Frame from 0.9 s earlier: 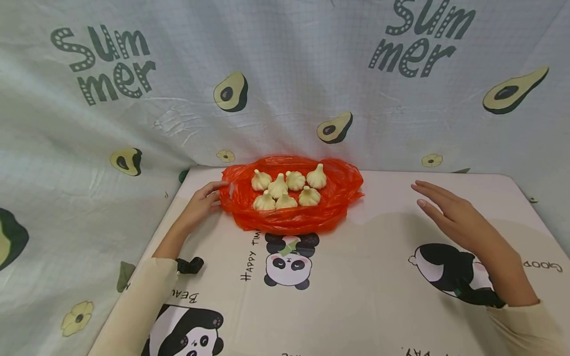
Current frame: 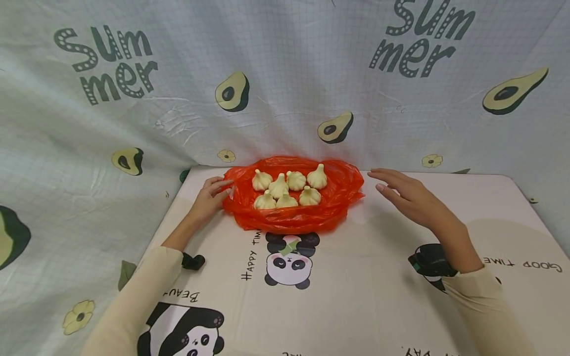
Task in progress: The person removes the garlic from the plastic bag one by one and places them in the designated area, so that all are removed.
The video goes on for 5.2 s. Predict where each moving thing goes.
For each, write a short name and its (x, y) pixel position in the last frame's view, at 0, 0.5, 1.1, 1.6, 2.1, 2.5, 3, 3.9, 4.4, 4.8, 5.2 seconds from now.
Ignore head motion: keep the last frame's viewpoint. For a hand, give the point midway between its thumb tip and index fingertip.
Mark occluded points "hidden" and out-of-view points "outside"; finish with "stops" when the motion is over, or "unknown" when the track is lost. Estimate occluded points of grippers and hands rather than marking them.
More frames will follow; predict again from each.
left hand: (226, 186) (228, 184) (227, 191) (233, 191) (237, 201) (237, 203) (237, 202) (236, 202) stops
right hand: (368, 182) (362, 178) (337, 169) (326, 168) (318, 168) (317, 170) (316, 174) (313, 179) (313, 180) stops

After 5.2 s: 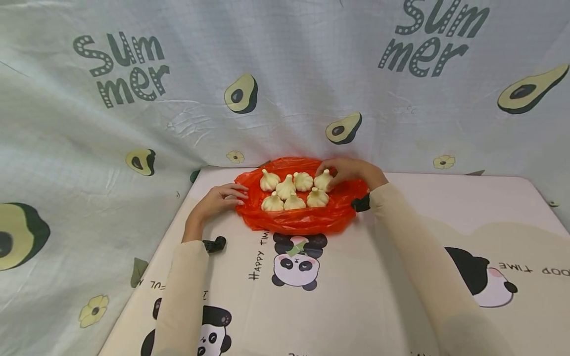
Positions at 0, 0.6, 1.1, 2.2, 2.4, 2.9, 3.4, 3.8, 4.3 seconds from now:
white garlic bulb: (323, 181) (329, 178) (345, 190) (385, 201) (390, 200) (406, 198) (419, 198) (422, 198) (430, 194)
right hand: (319, 184) (321, 182) (341, 191) (378, 201) (384, 200) (399, 197) (412, 195) (415, 195) (424, 192)

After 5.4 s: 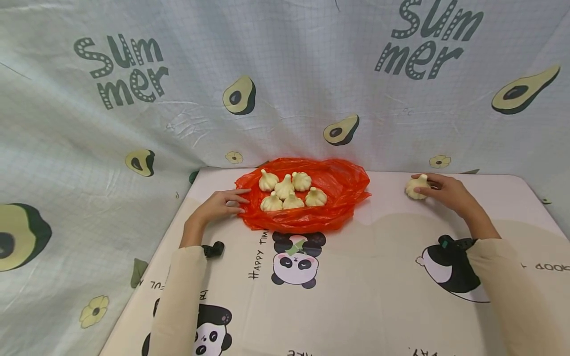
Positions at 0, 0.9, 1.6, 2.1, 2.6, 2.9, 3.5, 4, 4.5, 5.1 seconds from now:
right hand: (410, 184) (419, 168) (387, 167) (354, 178) (326, 187) (318, 184) (313, 189) (310, 192) (309, 192) (312, 185)

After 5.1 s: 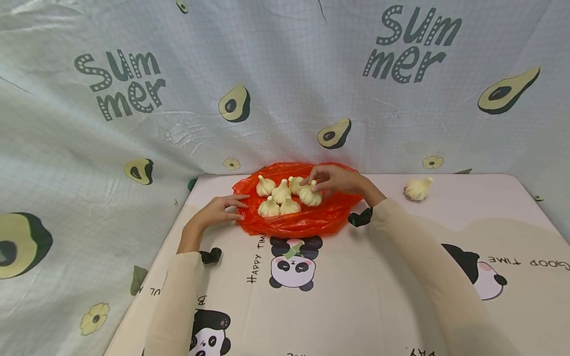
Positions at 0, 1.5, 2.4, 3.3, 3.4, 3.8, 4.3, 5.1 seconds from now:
white garlic bulb: (310, 195) (341, 187) (360, 196) (392, 194) (397, 193) (417, 186) (439, 182) (453, 179)
right hand: (307, 189) (332, 184) (353, 192) (387, 191) (392, 189) (412, 184) (434, 180) (449, 174)

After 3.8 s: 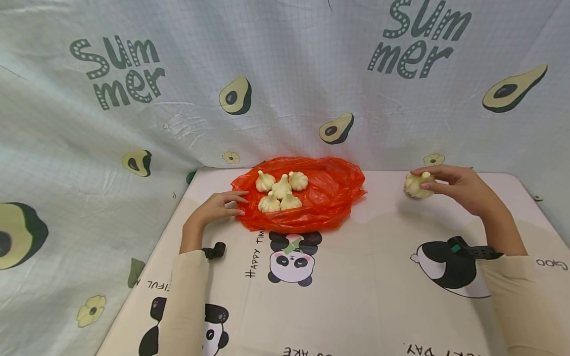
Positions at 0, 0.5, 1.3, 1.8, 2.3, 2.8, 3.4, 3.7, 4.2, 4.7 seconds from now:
white garlic bulb: (420, 184) (442, 180) (456, 177) (452, 184) (442, 190) (433, 189) stops
right hand: (415, 182) (436, 177) (451, 172) (445, 176) (435, 183) (427, 183) (425, 179) (427, 179) (428, 180) (432, 163)

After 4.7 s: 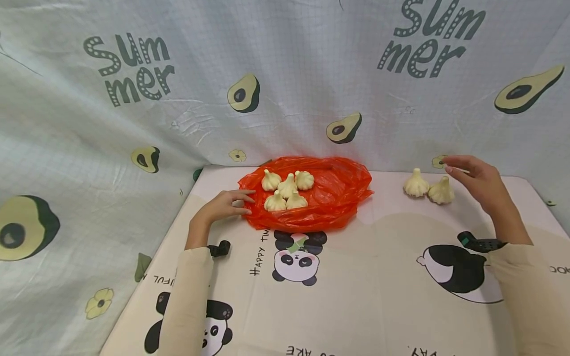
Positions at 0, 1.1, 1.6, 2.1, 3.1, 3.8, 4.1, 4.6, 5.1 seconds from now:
right hand: (441, 164) (396, 173) (377, 179) (362, 185) (328, 183) (305, 192) (298, 194) (294, 197) (289, 191)

